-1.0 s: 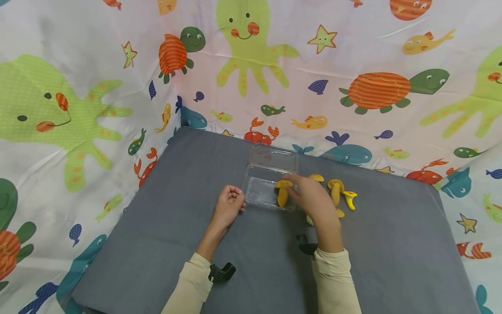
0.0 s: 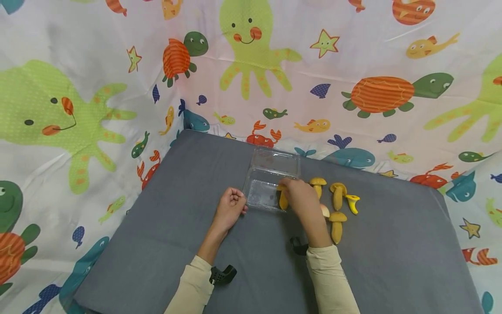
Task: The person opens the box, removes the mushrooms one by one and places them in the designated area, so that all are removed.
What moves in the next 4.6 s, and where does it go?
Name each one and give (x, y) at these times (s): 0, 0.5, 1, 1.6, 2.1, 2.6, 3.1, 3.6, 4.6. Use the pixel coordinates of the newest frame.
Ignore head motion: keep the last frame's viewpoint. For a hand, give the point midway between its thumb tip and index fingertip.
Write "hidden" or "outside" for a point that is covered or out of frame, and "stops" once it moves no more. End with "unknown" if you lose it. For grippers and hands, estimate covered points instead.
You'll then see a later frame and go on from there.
small yellow-orange toy mushroom: (283, 197) (283, 197) (280, 195) (281, 191) (292, 188) (313, 190) (329, 194) (346, 203) (360, 221)
right hand: (282, 188) (282, 186) (280, 185) (283, 182) (296, 178) (316, 180) (334, 185) (352, 193) (363, 210)

